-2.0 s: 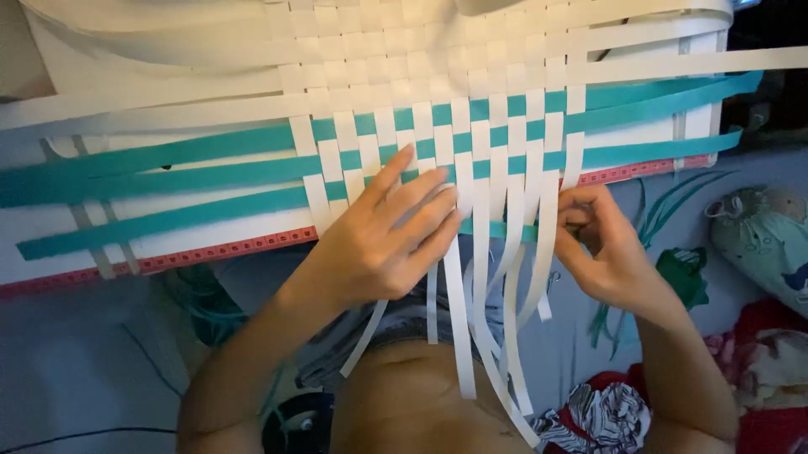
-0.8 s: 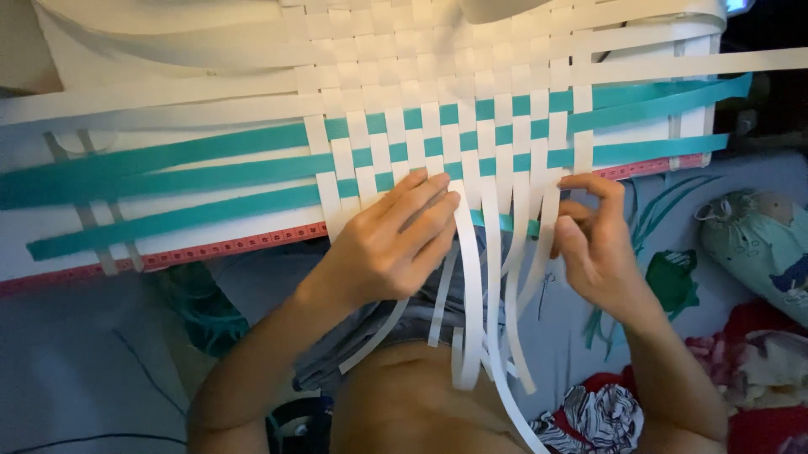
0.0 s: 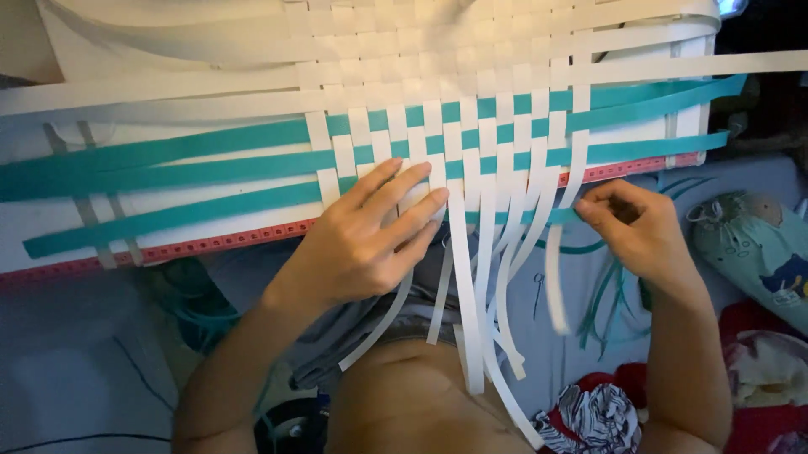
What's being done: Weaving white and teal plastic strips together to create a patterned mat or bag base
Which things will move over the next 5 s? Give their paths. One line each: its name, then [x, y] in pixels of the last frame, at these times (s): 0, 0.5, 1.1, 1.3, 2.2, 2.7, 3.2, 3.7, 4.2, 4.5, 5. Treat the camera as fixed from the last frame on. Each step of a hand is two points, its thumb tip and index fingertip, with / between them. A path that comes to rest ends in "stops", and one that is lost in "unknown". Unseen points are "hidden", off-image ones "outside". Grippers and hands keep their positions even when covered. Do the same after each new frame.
left hand: [433, 215]/[438, 217] [434, 212]/[429, 221] [410, 216]/[404, 222] [411, 218]/[414, 219] [404, 238]/[402, 219] [405, 237]/[399, 226] [402, 231]/[397, 221] [395, 221]/[405, 222] [366, 232]/[376, 228] [371, 247]/[373, 220] [375, 234]/[374, 227]
right hand: [580, 209]/[579, 211] [572, 210]/[564, 206] [560, 209]/[563, 212] [563, 208]/[558, 203] [569, 220]/[589, 200] [561, 216]/[582, 195] [564, 221]/[581, 199] [554, 209]/[584, 189] [556, 210]/[574, 188] [551, 210]/[569, 190] [548, 215]/[564, 188]

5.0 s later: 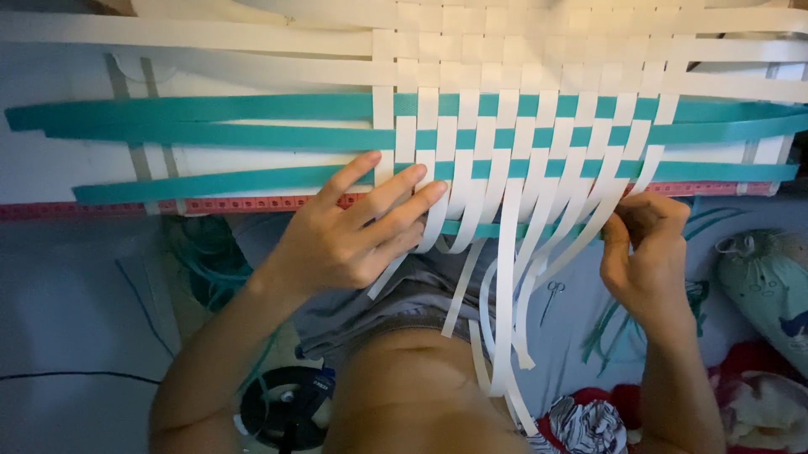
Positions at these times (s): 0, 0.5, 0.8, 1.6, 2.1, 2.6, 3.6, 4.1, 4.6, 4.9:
teal plastic strip: [596, 232] [572, 229] [571, 232] [593, 199] [601, 199] [602, 197] [545, 221] [552, 211] stops
left hand: [428, 220]/[430, 212] [432, 206]/[407, 229] [420, 223]/[410, 226] [410, 226]/[405, 225] [380, 201]/[377, 204] [368, 195]/[368, 199] [342, 243]/[335, 244] [376, 236]/[369, 236] [343, 255]/[366, 235] [360, 231]/[357, 231]
right hand: [601, 226]/[627, 200] [611, 215]/[629, 220] [601, 210]/[624, 205] [699, 147]/[711, 157] [713, 156]/[718, 166] [767, 145]/[784, 158] [390, 205]/[356, 212] [397, 231]/[376, 229] [394, 220]/[384, 218] [387, 220]/[377, 215]

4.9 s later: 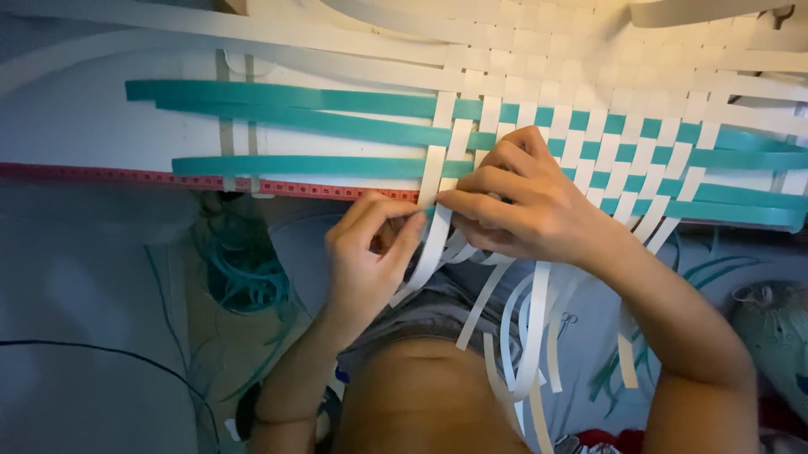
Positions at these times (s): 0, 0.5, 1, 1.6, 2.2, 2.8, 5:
teal plastic strip: [609, 206] [612, 206] [463, 192] [497, 201] [533, 204] [548, 209] [536, 190]
left hand: [421, 216]/[418, 215] [329, 182]/[331, 188] [99, 157]/[94, 157] [382, 191]/[391, 197] [331, 203]/[350, 181] [347, 200]/[366, 179] unknown
right hand: [447, 207]/[442, 199] [476, 170]/[466, 166] [512, 151]/[505, 143] [748, 213]/[728, 199] outside outside [589, 197]/[589, 199]

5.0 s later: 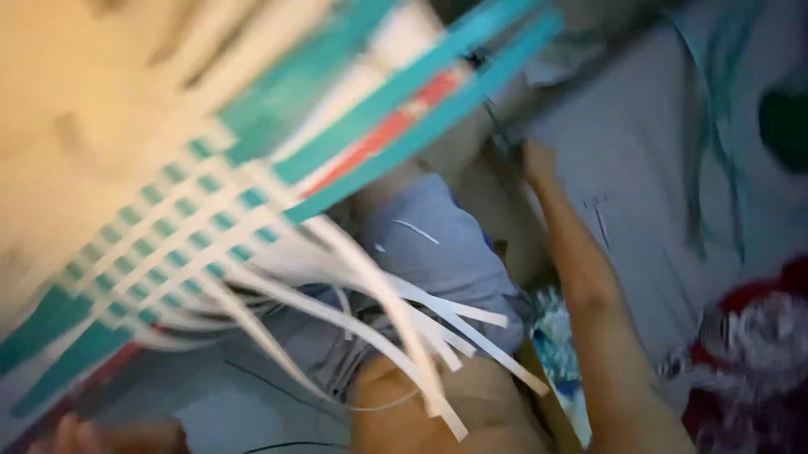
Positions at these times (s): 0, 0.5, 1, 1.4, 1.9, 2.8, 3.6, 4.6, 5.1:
teal plastic strip: [505, 143] [735, 261] [595, 163] [583, 168] [718, 203] [626, 164] [702, 208] [557, 173] [657, 210]
right hand: [522, 151]/[523, 152] [712, 261]/[683, 263] [591, 163]/[582, 171] [568, 174]/[561, 183] [681, 201]/[654, 204] [616, 161]/[602, 170] [621, 206]/[600, 199] [534, 184]/[533, 194] [584, 215]/[568, 210]

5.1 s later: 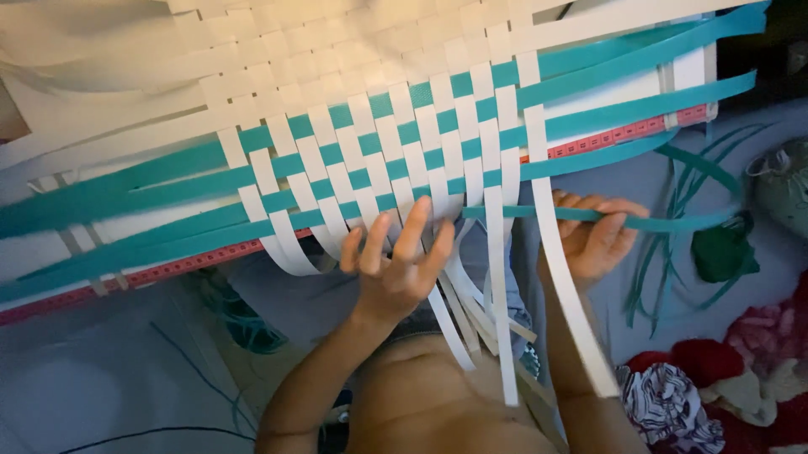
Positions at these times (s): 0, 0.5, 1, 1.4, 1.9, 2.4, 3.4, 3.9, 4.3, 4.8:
teal plastic strip: [707, 222] [706, 234] [662, 197] [588, 179] [570, 176] [578, 183] [559, 181] [572, 199] [571, 199] [556, 187]
left hand: [437, 219]/[448, 226] [454, 216]/[461, 222] [455, 237]/[467, 233] [425, 227]/[430, 230] [433, 223]/[427, 227] [409, 224]/[429, 223] [409, 241]/[404, 240] [386, 241]/[402, 240] [389, 241]/[406, 241] [386, 244]/[392, 240]
right hand: [623, 219]/[605, 212] [629, 227]/[607, 223] [597, 201]/[579, 198] [555, 188]/[550, 194] [544, 172]/[551, 178] [559, 192]/[550, 196] [532, 185]/[528, 193] [531, 200]/[530, 205] [538, 200]/[526, 194] [515, 195]/[510, 211]

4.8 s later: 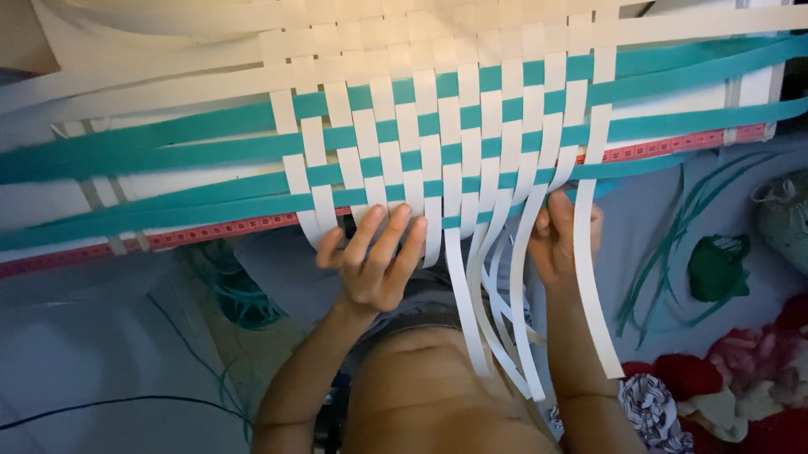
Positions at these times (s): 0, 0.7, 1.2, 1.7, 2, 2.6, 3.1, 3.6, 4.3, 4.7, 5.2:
teal plastic strip: [602, 188] [571, 190] [570, 190] [563, 199] [562, 204] [563, 207] [561, 203] [529, 201] [520, 206] [519, 210] [497, 209]
left hand: [421, 228]/[431, 225] [423, 232]/[436, 228] [421, 232]/[435, 228] [414, 236]/[412, 233] [399, 227]/[399, 225] [392, 242]/[406, 235] [398, 239]/[382, 230] [384, 227]/[382, 225] [357, 240]/[377, 239] [354, 257]/[369, 245] [345, 228]/[359, 230]
right hand: [556, 193]/[549, 208] [554, 185]/[569, 201] [552, 186]/[568, 200] [551, 189]/[534, 185] [544, 205]/[536, 198] [537, 210]/[542, 234] [503, 213]/[520, 250] [509, 206]/[531, 240] [498, 209]/[506, 259] [505, 217]/[509, 261] [473, 217]/[497, 262]

